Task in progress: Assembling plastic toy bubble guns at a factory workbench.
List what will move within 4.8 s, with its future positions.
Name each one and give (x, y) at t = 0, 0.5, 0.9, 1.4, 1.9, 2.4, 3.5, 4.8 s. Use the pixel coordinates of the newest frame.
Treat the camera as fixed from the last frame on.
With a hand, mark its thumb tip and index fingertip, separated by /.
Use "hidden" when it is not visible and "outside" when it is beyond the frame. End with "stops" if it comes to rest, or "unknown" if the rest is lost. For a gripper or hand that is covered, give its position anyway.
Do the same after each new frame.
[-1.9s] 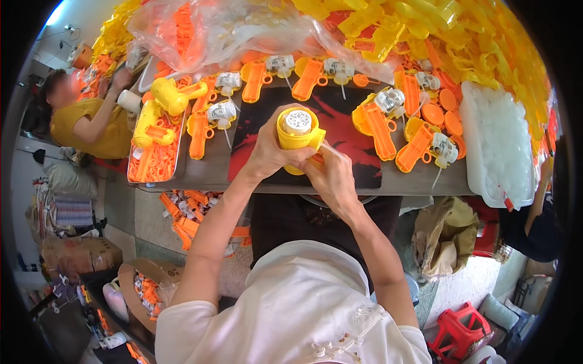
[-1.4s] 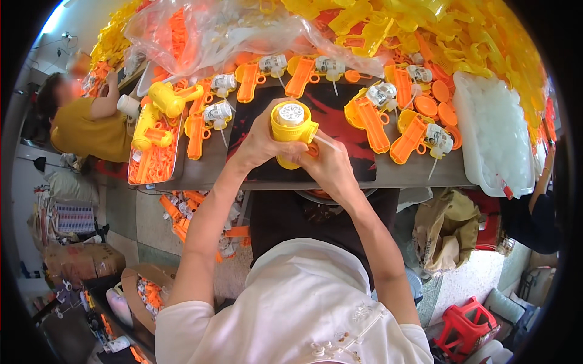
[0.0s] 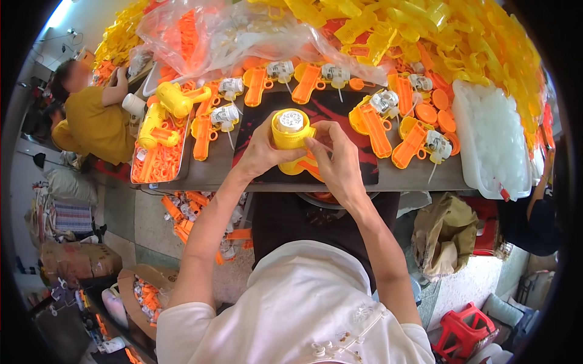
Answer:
bubble gun body with orange grip and white motor: (293, 139) (288, 147) (284, 159) (286, 157) (282, 160) (289, 153) (294, 149) (303, 144)
yellow gun shell half: (291, 142) (278, 148) (289, 147) (293, 153) (287, 153) (263, 154) (225, 136) (228, 84)
left hand: (304, 154)/(295, 114) (273, 138)/(287, 103) (294, 164)/(306, 124) (296, 160)/(319, 144) (292, 160)/(314, 150) (252, 146)/(265, 134) (228, 169)/(220, 170) (292, 169)/(289, 143)
right hand: (310, 140)/(315, 128) (320, 141)/(314, 135) (320, 132)/(311, 127) (321, 150)/(313, 139) (317, 158)/(309, 144) (317, 154)/(314, 138) (316, 147)/(316, 127) (358, 34)/(361, 26)

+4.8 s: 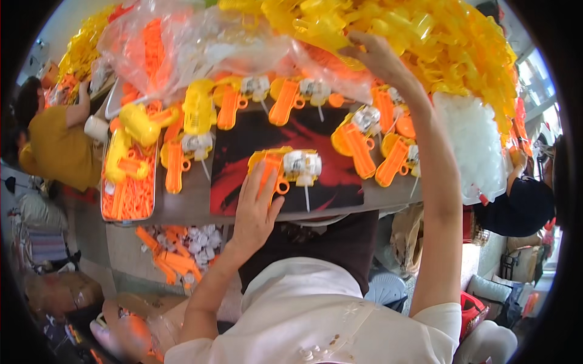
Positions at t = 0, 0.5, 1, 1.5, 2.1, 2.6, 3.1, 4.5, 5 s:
bubble gun body with orange grip and white motor: (284, 168) (280, 181) (279, 181) (285, 180) (288, 180) (287, 180) (299, 190) (274, 183) (282, 176)
yellow gun shell half: (321, 35) (301, 161) (295, 179) (329, 173) (342, 162) (338, 167) (322, 194) (280, 201) (286, 188)
left hand: (276, 197)/(271, 170) (269, 150)/(282, 112) (272, 175)/(277, 138) (282, 184)/(296, 145) (275, 188)/(291, 151) (276, 186)/(293, 143) (286, 195)/(285, 161) (266, 189)/(259, 147) (268, 186)/(269, 138)
right hand: (342, 49)/(345, 41) (323, 92)/(295, 109) (315, 181)/(317, 140) (308, 184)/(311, 139) (307, 185)/(309, 144) (298, 175)/(306, 143) (306, 176)/(305, 163) (313, 189)/(307, 167) (303, 198)/(316, 164)

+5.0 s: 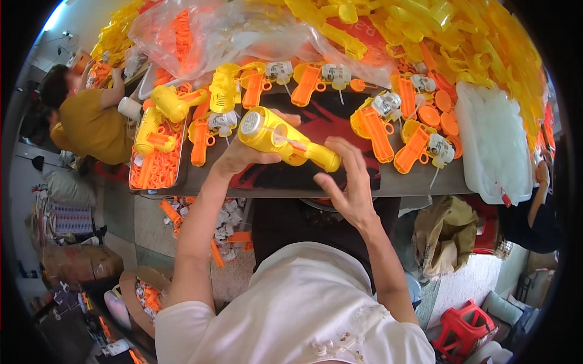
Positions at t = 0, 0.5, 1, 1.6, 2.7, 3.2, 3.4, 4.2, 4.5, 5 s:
bubble gun body with orange grip and white motor: (282, 141) (289, 162) (298, 156) (307, 127) (173, 74) stops
yellow gun shell half: (225, 86) (225, 86) (225, 86) (225, 86) (225, 86) (225, 86) (215, 83) (293, 153) (273, 155) (261, 143)
yellow gun shell half: (273, 144) (284, 182) (294, 166) (301, 131) (168, 82) (170, 77) stops
bubble gun body with orange grip and white motor: (375, 122) (375, 122) (375, 122) (375, 122) (375, 122) (375, 122) (375, 118) (357, 120) (350, 124) (300, 154)
left hand: (282, 160)/(287, 116) (296, 210)/(296, 131) (315, 176)/(309, 123) (302, 141)/(305, 93) (166, 61)/(158, 63) (205, 98)/(198, 82) (197, 83)/(195, 73) (280, 153)/(307, 141) (265, 165)/(278, 137) (262, 157)/(265, 121)
right hand: (317, 175)/(331, 142) (306, 183)/(313, 145) (315, 165)/(321, 139) (334, 170)/(339, 142) (342, 154)/(337, 148) (342, 154)/(338, 146) (364, 150)/(370, 135) (385, 136)/(384, 97) (379, 141)/(374, 102) (326, 161)/(327, 116)

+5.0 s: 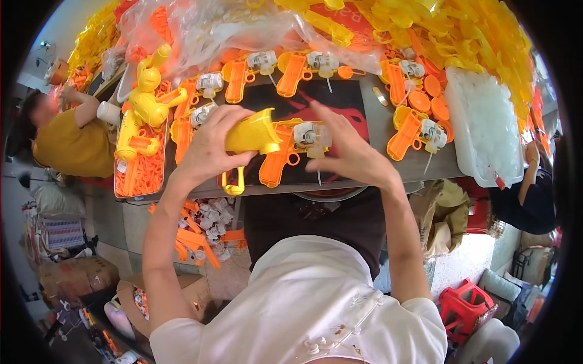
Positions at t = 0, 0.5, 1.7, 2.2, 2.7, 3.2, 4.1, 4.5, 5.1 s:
yellow gun shell half: (249, 136) (302, 139) (300, 145) (300, 146) (301, 147) (297, 149) (302, 168) (256, 138) (250, 129)
bubble gun body with orange grip and white motor: (290, 146) (288, 152) (291, 155) (291, 156) (290, 157) (291, 158) (302, 158) (266, 134) (258, 126)
left hand: (252, 152)/(252, 114) (297, 156)/(309, 119) (292, 159)/(304, 127) (291, 160)/(307, 127) (290, 161)/(309, 122) (293, 162)/(295, 134) (287, 184)/(291, 132) (277, 159)/(270, 112) (259, 137)/(257, 103)
right hand: (319, 152)/(317, 105) (326, 157)/(326, 112) (323, 160)/(322, 115) (322, 160)/(321, 117) (314, 151)/(320, 111) (324, 149)/(322, 130) (327, 180)/(333, 130) (319, 170)/(320, 129) (316, 152)/(312, 125)

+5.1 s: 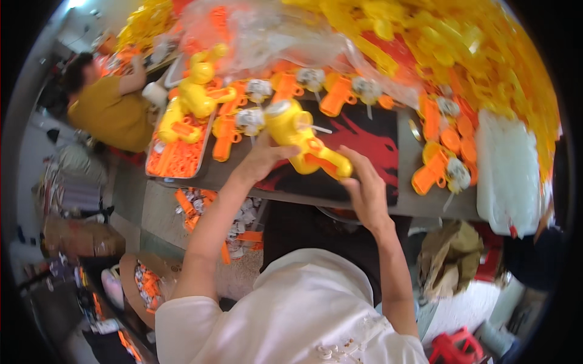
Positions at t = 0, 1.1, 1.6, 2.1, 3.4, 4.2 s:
yellow gun shell half: (296, 141) (186, 66) stops
bubble gun body with orange grip and white motor: (303, 140) (189, 62) stops
bubble gun body with orange grip and white motor: (346, 92) (346, 92) (352, 91) (339, 140) (329, 169) (331, 170)
yellow gun shell half: (375, 55) (375, 55) (375, 55) (390, 62) (344, 161) (346, 162)
left hand: (303, 150)/(306, 119) (181, 58)/(179, 61) (346, 119)/(348, 87) (322, 164)/(331, 135) (333, 172)/(349, 145) (330, 174)/(353, 148)
right hand: (351, 175)/(351, 149) (366, 167)/(362, 160) (397, 90)/(397, 84) (408, 86)/(410, 81) (358, 181)/(368, 139) (357, 183)/(365, 141)

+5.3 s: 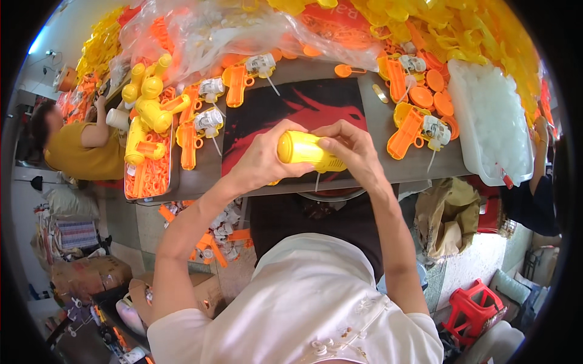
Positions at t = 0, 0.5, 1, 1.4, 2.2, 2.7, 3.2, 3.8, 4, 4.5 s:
bubble gun body with orange grip and white motor: (308, 157) (305, 148) (255, 122) (286, 133) (248, 143) (211, 136) (198, 146) (192, 146) stops
yellow gun shell half: (308, 151) (305, 156) (246, 126) (278, 127) (242, 137) (208, 132) (194, 143) (190, 143) stops
bubble gun body with orange grip and white motor: (197, 132) (197, 132) (197, 132) (197, 132) (202, 124) (275, 130) (286, 141) stops
yellow gun shell half: outside outside outside outside outside outside outside (264, 29) (288, 99) (299, 129)
left hand: (308, 170)/(305, 136) (296, 175)/(290, 129) (271, 149)/(264, 114) (277, 128)/(280, 118) (206, 143)/(195, 97) (279, 156)/(288, 101) (228, 150)/(222, 125) (227, 116)/(204, 81) (275, 117)/(280, 63) (294, 140)/(300, 105)
right hand: (316, 150)/(315, 131) (323, 173)/(328, 125) (300, 164)/(299, 130) (310, 159)/(311, 135) (261, 181)/(261, 149) (332, 62)/(333, 62) (288, 16)/(289, 18) (295, 19)/(295, 25) (316, 77)/(303, 87) (321, 147)/(320, 102)

